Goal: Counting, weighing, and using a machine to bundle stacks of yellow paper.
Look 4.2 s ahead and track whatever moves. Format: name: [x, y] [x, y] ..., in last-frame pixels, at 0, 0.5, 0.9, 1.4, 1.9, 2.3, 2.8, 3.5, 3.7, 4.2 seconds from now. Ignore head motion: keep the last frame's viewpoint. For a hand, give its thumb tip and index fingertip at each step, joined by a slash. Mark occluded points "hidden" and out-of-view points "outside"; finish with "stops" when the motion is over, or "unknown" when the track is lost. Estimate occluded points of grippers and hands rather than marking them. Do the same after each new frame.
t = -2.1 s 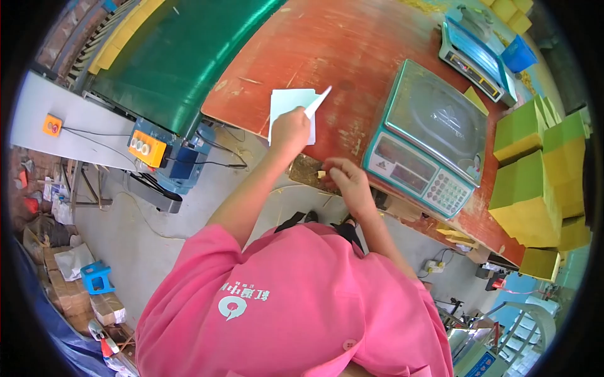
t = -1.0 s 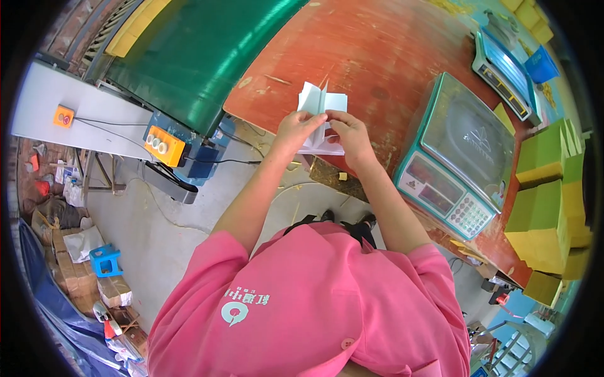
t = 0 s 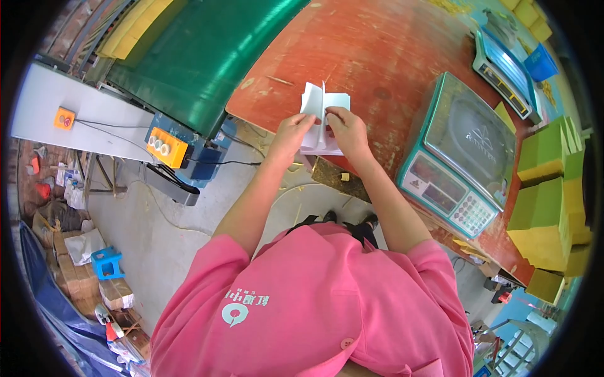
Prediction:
stack of yellow paper: [575, 191] [575, 191] [575, 191] [575, 191] [575, 191] [575, 191] [575, 191] [575, 191] [575, 191] [581, 170]
white paper sheet: [311, 106] [311, 109] [296, 114] [284, 161] [468, 260] hidden hidden hidden hidden hidden
white paper sheet: [323, 108] [323, 112] [321, 117] [424, 154] [499, 255] [519, 268] [516, 269] [527, 263] [546, 301] [569, 205]
left hand: [314, 117]/[318, 124] [319, 118]/[319, 123] [289, 126]/[293, 113] [302, 152]/[318, 141] [478, 258]/[481, 255] unknown
right hand: [330, 116]/[330, 112] [327, 113]/[324, 119] [333, 121]/[335, 123] [429, 197]/[441, 197] [484, 275]/[488, 269] [514, 281]/[515, 280] [511, 283]/[513, 278] [521, 279]/[524, 271] [552, 296]/[547, 293] [569, 214]/[569, 205]

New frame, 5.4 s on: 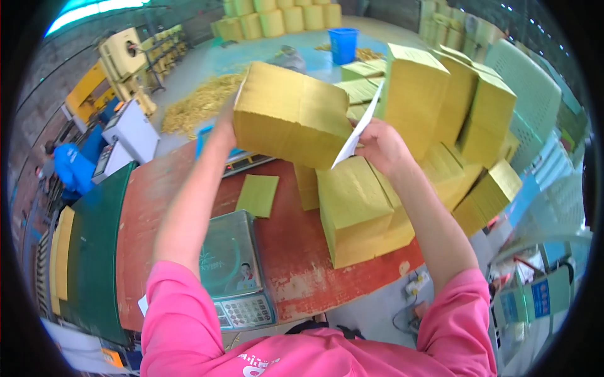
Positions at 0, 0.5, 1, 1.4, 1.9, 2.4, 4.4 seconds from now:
stack of yellow paper: [291, 115] [396, 252] [478, 357] [476, 360] [462, 353] [465, 357] [488, 364]
white paper sheet: [239, 93] hidden hidden hidden [461, 330] [460, 336] [490, 346]
white paper sheet: [360, 127] [487, 331] outside outside outside outside hidden
left hand: [241, 87]/[254, 90] [307, 251]/[311, 232] [479, 345]/[483, 335] [478, 348]/[484, 339] [466, 336]/[464, 336] [469, 337]/[466, 336] [492, 354]/[492, 346]
right hand: [359, 136]/[344, 124] [482, 322]/[488, 304] outside outside outside/[468, 376] outside/[481, 376] unknown

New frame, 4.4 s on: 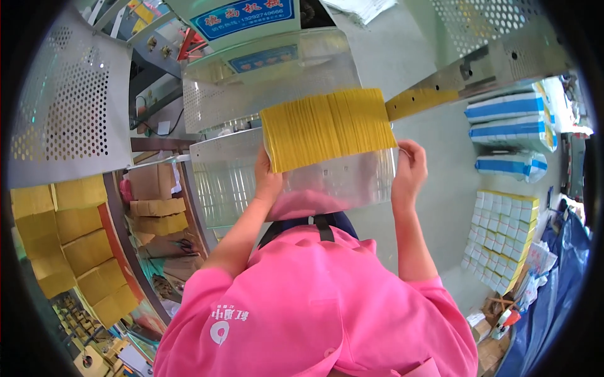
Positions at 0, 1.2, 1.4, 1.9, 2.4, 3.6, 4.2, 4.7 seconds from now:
stack of yellow paper: [327, 129] [321, 130] [326, 129] [308, 163] [310, 158] [309, 116] [309, 112] [312, 110]
left hand: [280, 150]/[275, 137] [274, 155]/[267, 137] [272, 144]/[269, 129] [243, 157]/[261, 159] [243, 159]/[257, 161] [259, 115]/[270, 105] [268, 118]/[264, 104] [276, 110]/[275, 101]
right hand: [400, 152]/[399, 141] [383, 164]/[392, 140] [383, 156]/[387, 138] [354, 155]/[366, 163] [369, 147]/[360, 146] [361, 105]/[350, 95] [362, 103]/[352, 93] [358, 100]/[349, 94]

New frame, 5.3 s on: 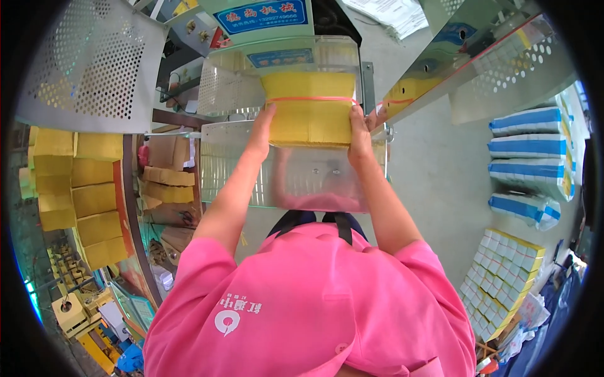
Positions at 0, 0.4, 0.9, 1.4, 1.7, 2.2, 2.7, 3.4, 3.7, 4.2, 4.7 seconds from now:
stack of yellow paper: [311, 108] [292, 161] [290, 174] [289, 177] [290, 177] [294, 168] [299, 165] [382, 248] [417, 310] [464, 301] [516, 283]
left hand: [272, 105]/[281, 101] [253, 163]/[259, 158] [250, 174]/[248, 171] [252, 178]/[248, 174] [252, 177]/[247, 172] [249, 154]/[262, 156] [257, 168]/[263, 155] [352, 221]/[360, 214] [432, 298]/[427, 293] [480, 282]/[473, 282] [526, 264]/[521, 267]
right hand: [357, 109]/[354, 101] [345, 158]/[337, 153] [342, 163]/[339, 159] [343, 169]/[341, 167] [345, 171]/[344, 168] [343, 150]/[337, 142] [359, 160]/[358, 145] [406, 273]/[409, 261] [418, 322]/[417, 313] [460, 322]/[459, 315] [516, 298]/[514, 292]

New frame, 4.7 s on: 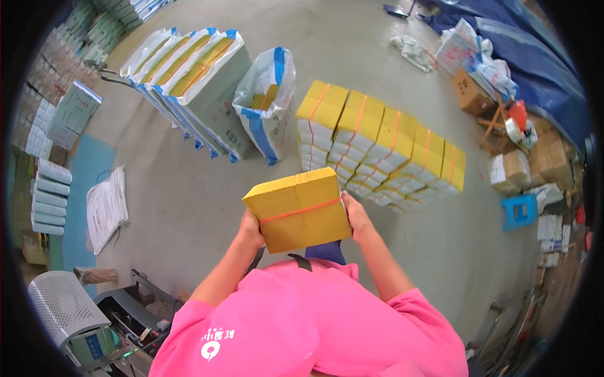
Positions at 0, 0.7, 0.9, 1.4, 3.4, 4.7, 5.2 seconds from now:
stack of yellow paper: [299, 210] [326, 106] [325, 106] [327, 106] hidden hidden hidden
left hand: [259, 197]/[274, 198] [299, 119]/[309, 117] [300, 119]/[311, 118] [303, 126]/[312, 134] outside outside outside
right hand: [346, 192]/[333, 195] [334, 77]/[334, 91] [330, 77]/[332, 91] [332, 77]/[334, 89] outside outside outside

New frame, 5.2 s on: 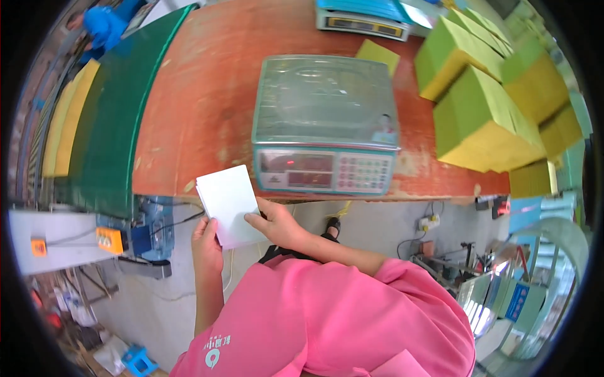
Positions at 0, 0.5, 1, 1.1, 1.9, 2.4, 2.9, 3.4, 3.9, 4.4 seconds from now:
pile of white paper sheets: [231, 205] [401, 106] [408, 114] stops
white paper sheet: hidden [378, 104] [384, 105] [384, 105] [386, 88] [369, 107] [374, 107] stops
left hand: [217, 215]/[222, 211] [356, 108]/[350, 111] [374, 120]/[376, 106] [376, 125]/[380, 111] [393, 100]/[384, 104] [365, 95]/[364, 87] [381, 101]/[376, 100] [387, 97]/[383, 101] [385, 97]/[380, 100] [381, 101]/[378, 103]
right hand: [251, 215]/[251, 208] [396, 111]/[400, 114] [399, 109]/[401, 116] [398, 110]/[400, 117] [399, 116]/[402, 115] [401, 110]/[401, 102] [403, 127]/[402, 118] [395, 114]/[394, 107] [395, 117]/[392, 110] [401, 110]/[400, 105]

